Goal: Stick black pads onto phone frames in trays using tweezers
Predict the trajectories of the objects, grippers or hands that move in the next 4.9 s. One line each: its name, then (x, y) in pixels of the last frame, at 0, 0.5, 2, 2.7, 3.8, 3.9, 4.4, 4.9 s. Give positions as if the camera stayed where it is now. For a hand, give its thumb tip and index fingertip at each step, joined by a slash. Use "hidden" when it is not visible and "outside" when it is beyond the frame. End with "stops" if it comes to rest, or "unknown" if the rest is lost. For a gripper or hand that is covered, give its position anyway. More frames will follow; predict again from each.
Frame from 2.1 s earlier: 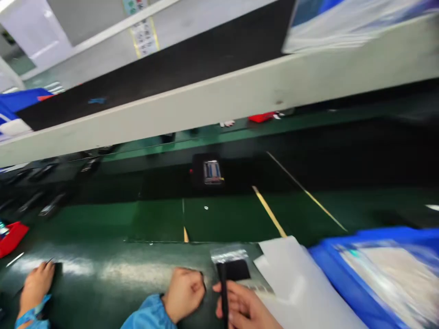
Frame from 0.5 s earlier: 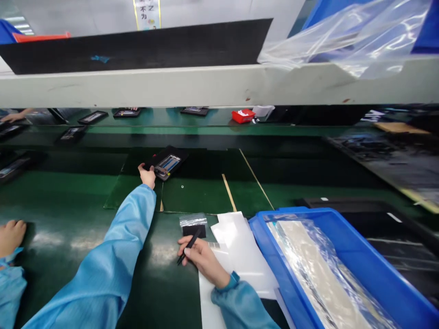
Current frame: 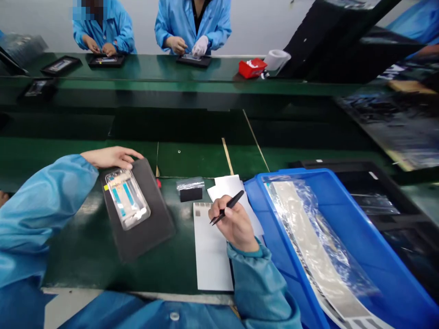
black tweezers: (228, 207) (229, 208) (216, 200) (215, 197) (165, 197) stops
black tray with phone frame: (136, 207) (148, 222) stops
clear film sheet of black pads: (191, 190) (193, 191) (191, 199) (189, 190) stops
left hand: (130, 165)/(138, 157) (183, 194)/(186, 180) (187, 189)/(188, 189) (152, 189)/(153, 179) (141, 206)/(145, 200) stops
right hand: (224, 206)/(222, 209) (216, 207)/(213, 204) (198, 194)/(201, 191) (197, 194)/(202, 192) (153, 196)/(156, 200) stops

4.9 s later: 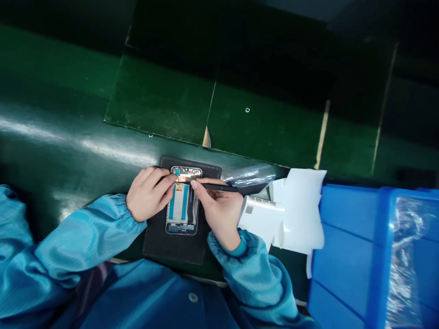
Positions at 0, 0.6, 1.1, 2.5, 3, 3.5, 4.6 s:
black tweezers: (214, 186) (214, 189) (367, 253) (283, 224) (316, 245) (292, 240) (211, 194)
white backing sheet with small gray stickers: (261, 220) (261, 220) (261, 220) (261, 220) (268, 261) (262, 225) (262, 225)
left hand: (172, 184)/(177, 176) (176, 193)/(182, 184) (191, 186)/(200, 177) (237, 209)/(250, 195) (258, 227)/(260, 211) (240, 218)/(240, 222) (167, 194)/(170, 189)
right hand: (194, 182)/(196, 182) (197, 184)/(199, 181) (338, 236)/(341, 230) (267, 217)/(266, 210) (285, 232)/(291, 228) (264, 231)/(270, 226) (191, 190)/(195, 190)

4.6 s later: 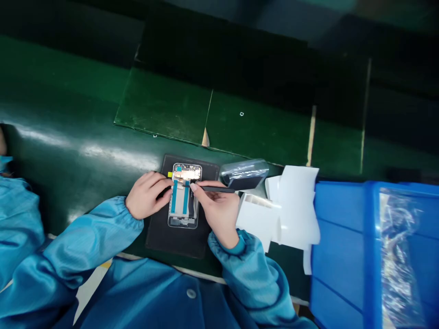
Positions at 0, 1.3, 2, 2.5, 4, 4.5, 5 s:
black tweezers: (211, 188) (211, 189) (229, 194) (254, 204) hidden hidden hidden
black tray with phone frame: (183, 206) (183, 206) (183, 206) (183, 206) (163, 168) (67, 166) (45, 153)
left hand: (170, 189)/(173, 184) (171, 190)/(174, 184) (171, 193)/(185, 183) (170, 197)/(180, 186) (154, 183)/(147, 162) (45, 148)/(45, 131) (53, 120)/(44, 99)
right hand: (192, 185)/(196, 186) (192, 184)/(197, 185) (206, 186)/(211, 187) (228, 196)/(234, 195) unknown

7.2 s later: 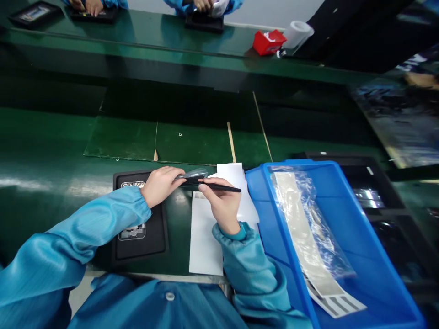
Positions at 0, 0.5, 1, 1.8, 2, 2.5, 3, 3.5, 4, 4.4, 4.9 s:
black tweezers: (217, 186) (212, 185) (211, 185) (158, 187) (152, 186) (151, 189) (151, 189) (151, 190) (148, 191) (236, 193) (240, 197)
clear film sheet of black pads: (194, 179) (190, 187) (189, 187) stops
left hand: (185, 179)/(183, 175) (186, 180)/(184, 180) (185, 181)/(183, 180) (124, 187)/(128, 180) (124, 189)/(126, 182) (122, 196)/(126, 194) (122, 196)/(126, 195) (122, 196)/(126, 195) (124, 204)/(130, 195) (119, 209)/(128, 195) (208, 202)/(208, 199)
right hand: (200, 184)/(204, 180) (195, 183)/(199, 179) (194, 182)/(198, 179) (142, 189)/(147, 189) (137, 188)/(142, 190) (136, 191)/(140, 193) (136, 191)/(140, 192) (136, 192)/(140, 193) (134, 192)/(138, 191) (214, 186)/(223, 184) (225, 194)/(229, 193)

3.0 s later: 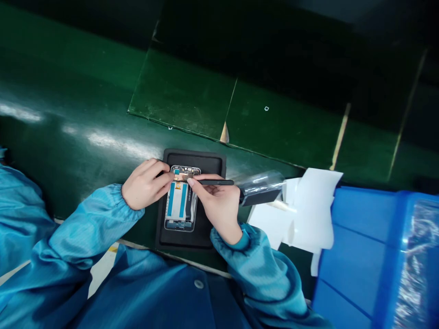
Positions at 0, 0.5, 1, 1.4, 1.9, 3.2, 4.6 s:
black tweezers: (211, 182) (210, 182) (207, 183) (435, 265) (341, 225) (327, 224) (299, 224)
white backing sheet with small gray stickers: (270, 223) (270, 223) (270, 223) (270, 223) (270, 223) (264, 248) (271, 225)
left hand: (171, 180)/(174, 179) (171, 180)/(174, 178) (171, 189)/(179, 180) (168, 197)/(179, 181) (280, 214)/(276, 207) (275, 212)/(270, 206) (240, 204)/(239, 207)
right hand: (190, 179)/(193, 180) (190, 180)/(193, 181) (189, 181)/(192, 179) (365, 228)/(377, 227) (316, 214)/(317, 212) (309, 213)/(309, 212) (263, 214)/(273, 211)

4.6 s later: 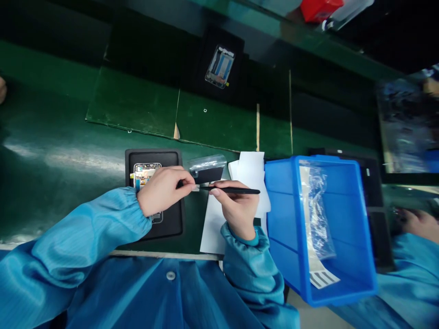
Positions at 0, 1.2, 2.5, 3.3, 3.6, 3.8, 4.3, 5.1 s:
black tweezers: (232, 189) (172, 181) (171, 182) (181, 182) (180, 182) (180, 183) (181, 183) (200, 187)
black tray with phone frame: (152, 193) (152, 193) (152, 193) (152, 193) (152, 193) (152, 193) (155, 195) (11, 155)
left hand: (193, 185)/(193, 188) (140, 202)/(141, 195) (140, 201)/(141, 194) (143, 196)/(148, 182) (142, 196)/(149, 185) (141, 197)/(146, 185) (136, 194)/(136, 179) (119, 103)/(114, 89)
right hand: (210, 188)/(216, 185) (157, 180)/(159, 181) (156, 181)/(158, 181) (165, 181)/(168, 180) (164, 182)/(167, 180) (164, 182)/(167, 180) (165, 182)/(167, 179) (187, 187)/(185, 185)

